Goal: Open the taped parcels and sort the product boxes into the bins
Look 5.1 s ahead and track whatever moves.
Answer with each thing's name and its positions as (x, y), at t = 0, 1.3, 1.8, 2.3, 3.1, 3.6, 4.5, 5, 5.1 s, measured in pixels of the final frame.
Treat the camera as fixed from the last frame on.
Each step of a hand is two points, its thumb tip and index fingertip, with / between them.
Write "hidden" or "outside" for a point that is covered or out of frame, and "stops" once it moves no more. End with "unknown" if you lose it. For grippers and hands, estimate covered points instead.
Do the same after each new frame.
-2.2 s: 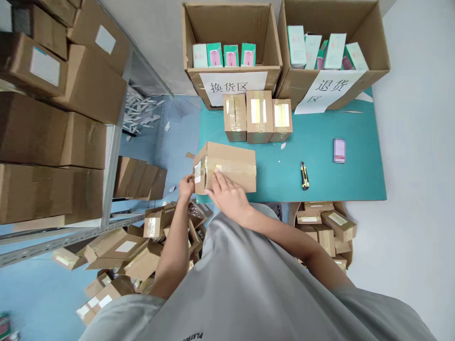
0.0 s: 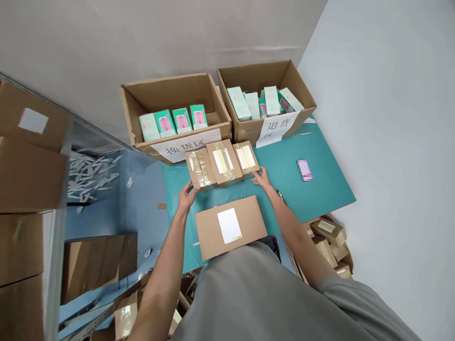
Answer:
long taped cardboard parcel: (230, 227) (235, 220) (244, 212) (247, 225) stops
row of three small taped parcels: (223, 164) (238, 161) stops
black and yellow utility knife: (282, 197) (274, 216) (285, 198) (275, 200) (236, 223) (235, 224) (249, 220) (292, 204) (293, 204)
left hand: (202, 184)/(194, 179) (202, 235)/(209, 238) (211, 231)/(213, 228) (223, 243)/(220, 230) stops
right hand: (252, 170)/(258, 166) (266, 216)/(267, 218) (279, 204)/(278, 202) (269, 211)/(268, 206) (234, 235)/(229, 225) (234, 234)/(228, 226) (248, 233)/(238, 229) (295, 214)/(284, 210) (298, 213)/(286, 209)

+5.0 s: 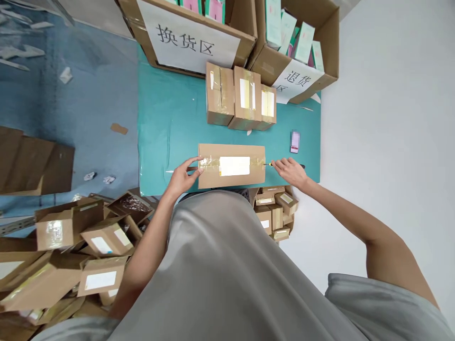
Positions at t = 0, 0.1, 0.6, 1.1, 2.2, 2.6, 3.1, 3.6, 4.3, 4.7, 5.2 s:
long taped cardboard parcel: (232, 166) (231, 166) (209, 168) (242, 163) (241, 156) (241, 155) (241, 154) (241, 157) (235, 162) (234, 162) (231, 162)
black and yellow utility knife: (276, 164) (277, 164) (260, 166) (272, 142) (230, 169) (221, 165) (217, 163) (217, 174) (268, 168) (264, 177) (261, 168)
left hand: (206, 169)/(203, 159) (206, 169)/(203, 159) (165, 163)/(163, 157) (212, 168)/(208, 164) (219, 147)/(213, 139) (217, 146)/(213, 139) (216, 145)/(212, 138) (217, 145)/(213, 138) (214, 132)/(213, 128) (256, 169)/(261, 165) (253, 168)/(257, 162)
right hand: (281, 168)/(270, 164) (284, 168)/(273, 164) (258, 162)/(257, 162) (266, 144)/(269, 136) (227, 178)/(228, 160) (223, 174)/(221, 156) (223, 175)/(219, 156) (230, 194)/(221, 177) (265, 171)/(270, 160) (261, 182)/(266, 168) (261, 180)/(264, 163)

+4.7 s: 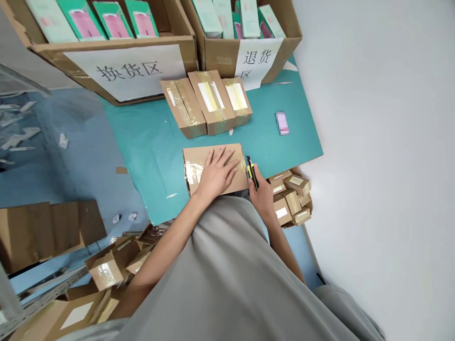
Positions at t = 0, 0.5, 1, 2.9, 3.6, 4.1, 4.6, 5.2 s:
long taped cardboard parcel: (215, 170) (213, 170) (212, 170) (197, 174) (222, 168) (227, 165) stops
black and yellow utility knife: (252, 173) (245, 166) (243, 168) (256, 166) (258, 154) (233, 158) (211, 171) (211, 171)
left hand: (239, 169)/(244, 163) (236, 169)/(240, 160) (236, 169)/(240, 160) (201, 172)/(198, 156) (182, 179)/(184, 168) (204, 179)/(194, 163) stops
right hand: (250, 179)/(252, 163) (249, 178)/(247, 159) (249, 183)/(243, 160) (253, 173)/(252, 166) (255, 160)/(255, 157) (234, 162)/(233, 157) (213, 174)/(213, 167) (211, 173)/(211, 167)

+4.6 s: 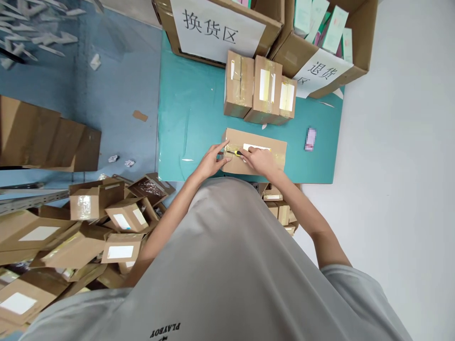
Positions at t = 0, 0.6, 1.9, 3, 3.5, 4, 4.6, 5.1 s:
long taped cardboard parcel: (255, 153) (254, 155) (251, 154) (233, 155) (255, 146) stops
black and yellow utility knife: (240, 153) (240, 153) (293, 163) (276, 168) (289, 143) (277, 155) (239, 156) (234, 162)
left hand: (230, 159)/(228, 140) (230, 159)/(227, 139) (224, 154)/(222, 138) (196, 149)/(193, 138) (231, 145)/(228, 130) (240, 134)/(234, 124) stops
right hand: (242, 157)/(242, 151) (241, 155)/(241, 150) (295, 166)/(293, 163) (271, 165)/(272, 171) (279, 144)/(284, 154) (272, 156)/(273, 145) (240, 163)/(242, 148) (241, 178)/(237, 163)

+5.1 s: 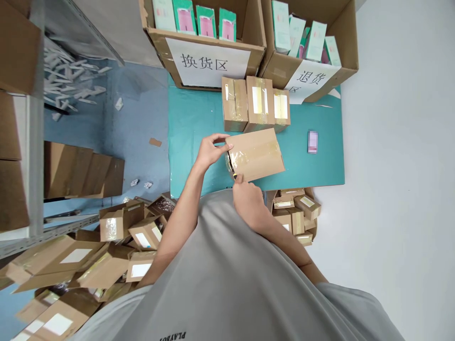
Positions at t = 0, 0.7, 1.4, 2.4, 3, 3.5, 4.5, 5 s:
long taped cardboard parcel: (255, 155) (254, 161) (254, 159) (255, 161) (256, 162) (232, 160) (243, 164) (243, 170)
black and yellow utility knife: (234, 173) (291, 169) (292, 164) (295, 168) (291, 182) (296, 171) (276, 183) (276, 183)
left hand: (236, 146)/(229, 139) (239, 144)/(236, 131) (274, 165)/(279, 162) (275, 167)/(278, 165) (275, 169)/(278, 166) (211, 155)/(202, 148) (208, 162)/(206, 157) unknown
right hand: (242, 188)/(238, 174) (282, 173)/(287, 164) (282, 174)/(286, 163) (283, 181)/(287, 170) (281, 192)/(285, 182) (290, 173)/(287, 176) (281, 161)/(275, 164) (269, 164)/(269, 164)

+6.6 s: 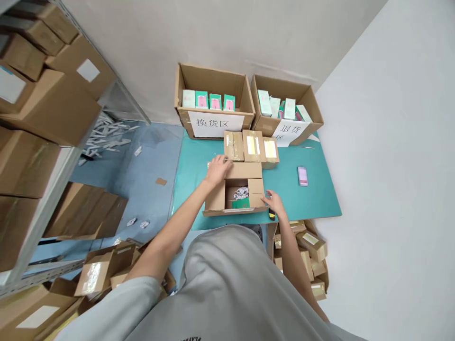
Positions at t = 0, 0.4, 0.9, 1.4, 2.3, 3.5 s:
green and pink product box: (241, 204) (241, 204) (241, 204) (243, 207) (233, 192) (239, 177)
left hand: (227, 168)/(232, 165) (226, 204)/(228, 199) (212, 213)/(204, 193) (235, 217)/(238, 198) (223, 189)/(215, 171) (230, 202)/(220, 187)
right hand: (259, 193)/(262, 190) (245, 202)/(245, 189) (267, 207)/(272, 190) (252, 214)/(244, 197) (247, 210)/(251, 192) (236, 197)/(244, 181)

